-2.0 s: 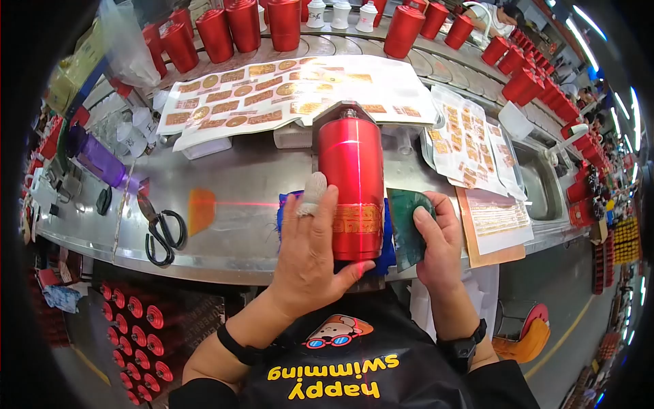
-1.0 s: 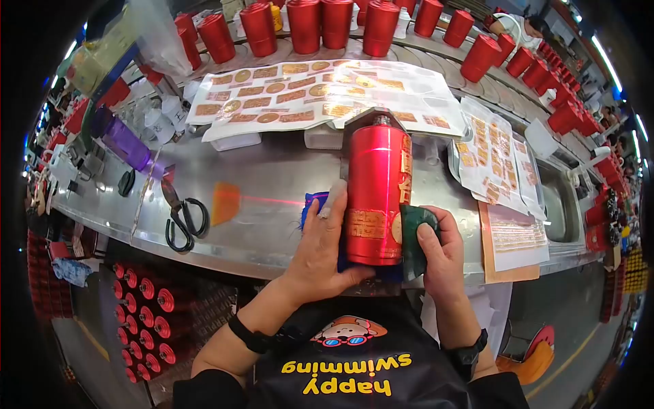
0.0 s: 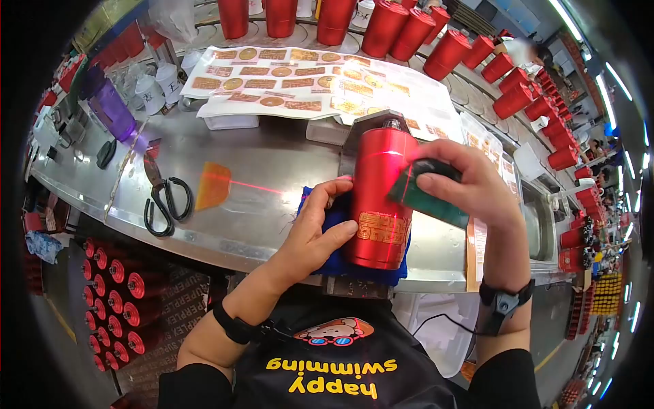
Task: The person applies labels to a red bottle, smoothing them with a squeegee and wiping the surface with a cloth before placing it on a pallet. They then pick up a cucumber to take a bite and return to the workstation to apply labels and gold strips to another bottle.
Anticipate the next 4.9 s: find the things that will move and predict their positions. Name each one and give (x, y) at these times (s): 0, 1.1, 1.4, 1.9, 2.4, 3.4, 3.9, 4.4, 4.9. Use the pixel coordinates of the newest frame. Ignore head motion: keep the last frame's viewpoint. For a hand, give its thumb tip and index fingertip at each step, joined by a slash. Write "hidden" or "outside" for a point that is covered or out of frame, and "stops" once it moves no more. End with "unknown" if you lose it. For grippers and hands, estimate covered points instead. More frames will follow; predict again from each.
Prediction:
red bottle with gold lettering: (383, 194) (389, 196) (403, 198) (389, 195) (388, 194) (384, 195) (387, 186) (389, 196) (392, 196)
dark green squeegee: (427, 196) (449, 216) (434, 234) hidden hidden hidden hidden hidden (426, 218)
left hand: (354, 225)/(348, 185) (368, 222)/(360, 214) (389, 225)/(380, 219) (361, 217)/(352, 215) (362, 214)/(351, 212) (374, 218)/(348, 185) (393, 282)/(411, 238) (364, 266)/(355, 204) (377, 265)/(355, 199)
right hand: (421, 184)/(413, 164) (457, 200)/(459, 178) (443, 228)/(436, 202) (387, 226)/(420, 184) (405, 220)/(419, 184) (402, 221)/(418, 185) (409, 219)/(418, 186) (419, 221)/(423, 185) (420, 226)/(426, 192)

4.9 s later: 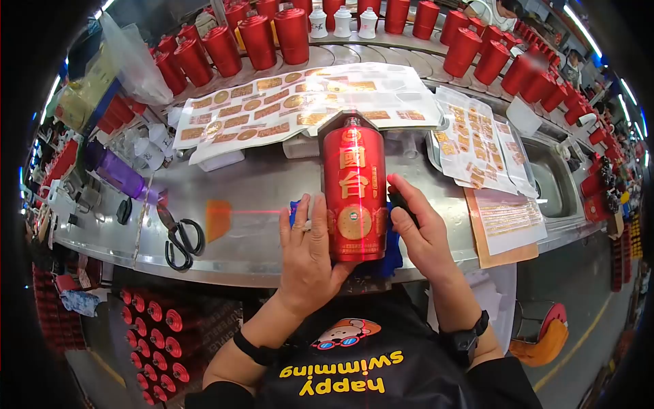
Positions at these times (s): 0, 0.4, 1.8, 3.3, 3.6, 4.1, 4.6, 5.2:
dark green squeegee: (400, 202) (414, 209) (401, 192) (418, 184) (422, 190) (413, 222) (405, 211) (407, 213)
gold label strip: (381, 220) (374, 219) (368, 221) (364, 221) (364, 221) (366, 222) stops
left hand: (359, 258)/(318, 201) (364, 258)/(322, 197) (340, 224)/(347, 211) (328, 225)/(324, 201) (322, 227)/(320, 205) (354, 224)/(318, 179) (356, 220)/(320, 173) (357, 212)/(321, 170)
right hand: (393, 212)/(394, 177) (413, 206)/(419, 170) (395, 217)/(379, 201) (390, 216)/(392, 204) (391, 219)/(405, 218) (385, 222)/(389, 229) (391, 218)/(394, 227) (389, 219)/(392, 222)

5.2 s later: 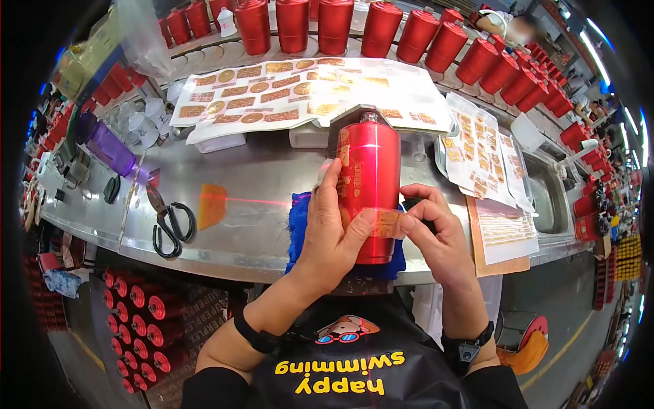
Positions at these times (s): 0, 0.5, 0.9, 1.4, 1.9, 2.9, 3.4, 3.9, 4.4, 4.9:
dark green squeegee: (421, 219) (420, 215) (419, 210) (427, 225) (422, 221) (417, 220) (417, 221) (416, 221) (424, 222) (416, 233)
left hand: (372, 212)/(336, 164) (348, 211)/(333, 168) (336, 205)/(332, 174) (374, 220)/(332, 167) (367, 221)/(331, 169) (377, 220)/(331, 165) (373, 218)/(332, 169) (361, 214)/(331, 169) (356, 224)/(329, 174) (348, 270)/(362, 246)
right hand: (403, 223)/(405, 226) (404, 222)/(404, 229) (392, 232)/(396, 231) (402, 223)/(407, 230) (399, 223)/(402, 229) (396, 224)/(399, 228) (396, 225)/(400, 228) (397, 224)/(400, 229) (411, 220)/(409, 209) (423, 224)/(425, 199)

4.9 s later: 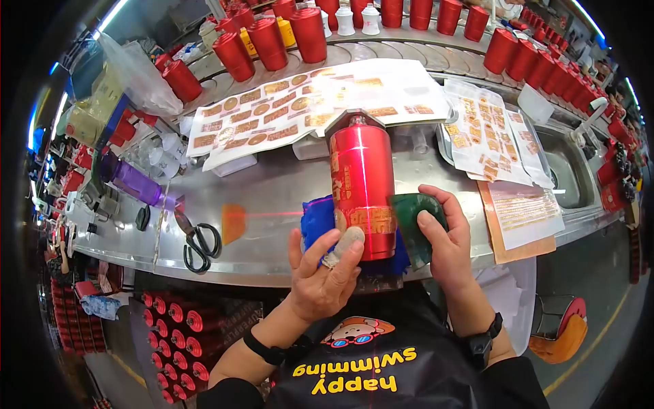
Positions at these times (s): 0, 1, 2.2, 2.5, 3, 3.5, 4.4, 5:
dark green squeegee: (414, 225) (421, 236) (409, 219) (378, 218) (396, 215) (395, 207) (417, 213) (420, 218)
gold label strip: (371, 220) (373, 220) (366, 221) (343, 223) (358, 221) (362, 220) (376, 219) (378, 220)
left hand: (352, 268)/(358, 243) (359, 257)/(337, 208) (338, 234)/(328, 203) (339, 234)/(329, 207) (346, 233)/(329, 193) (346, 230)/(330, 192) (349, 217)/(330, 187) (356, 214)/(332, 184)
right hand: (419, 215)/(420, 190) (424, 227)/(424, 202) (381, 221)/(386, 217) (349, 223)/(352, 217) (370, 218)/(379, 216) (376, 217)/(384, 215) (394, 217)/(401, 216) (400, 219)/(402, 220)

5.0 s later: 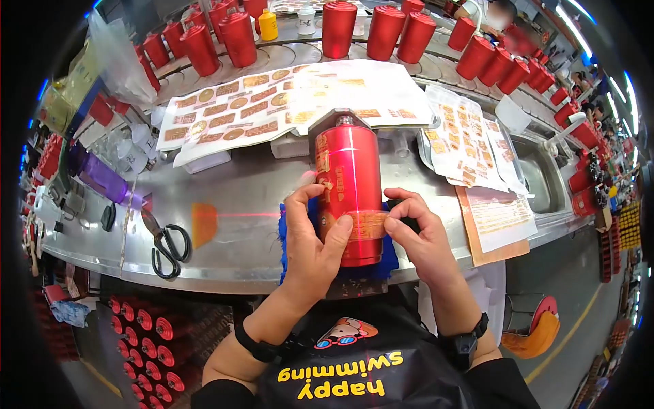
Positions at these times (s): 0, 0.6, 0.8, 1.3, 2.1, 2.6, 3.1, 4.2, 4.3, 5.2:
red bottle with gold lettering: (348, 192) (346, 192) (346, 192) (346, 187) (346, 190) (348, 186) (357, 172) (352, 191) stops
dark green squeegee: (408, 223) (403, 230) (406, 241) (399, 235) (400, 237) (398, 235) (408, 228) (410, 216) stops
green cucumber: (63, 164) (63, 164) (63, 164) (63, 164) (63, 164) (63, 164) (63, 164) (59, 161) (59, 159) (121, 378)
left hand: (346, 219)/(320, 186) (367, 274)/(313, 204) (363, 272)/(324, 215) (372, 266)/(367, 233) (361, 215)/(333, 166) (366, 210)/(332, 160) (380, 212)/(333, 153) (68, 165)/(53, 179) (69, 163)/(58, 177) (83, 346)/(100, 341)
right hand: (388, 224)/(389, 224) (408, 222)/(410, 199) (407, 233)/(406, 210) (401, 232)/(395, 205) (400, 231)/(396, 206) (399, 230)/(397, 206) (410, 223)/(409, 201) (408, 221)/(411, 201) stops

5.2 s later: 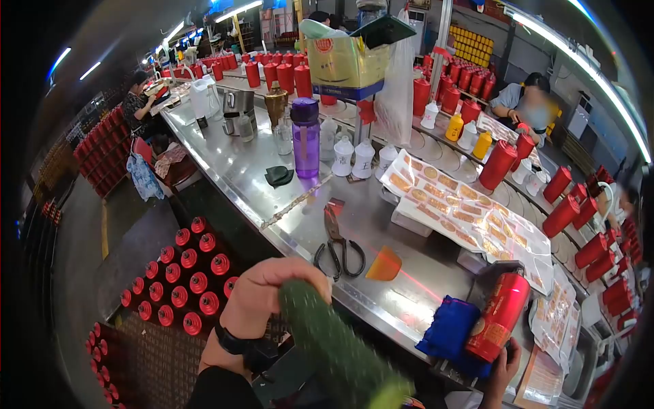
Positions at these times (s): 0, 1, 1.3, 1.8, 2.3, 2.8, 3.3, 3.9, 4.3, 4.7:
green cucumber: (342, 348) (305, 155) (289, 97) (302, 95) (305, 94) (304, 96) (301, 94) (304, 96) (304, 97) (309, 98)
left hand: (302, 288)/(320, 297) (277, 183)/(299, 172) (288, 105)/(282, 104) (301, 105)/(286, 95) (302, 102)/(289, 92) (305, 103)/(290, 89) (300, 101)/(289, 87) (301, 104)/(293, 87) (304, 106)/(295, 89) (309, 102)/(291, 77)

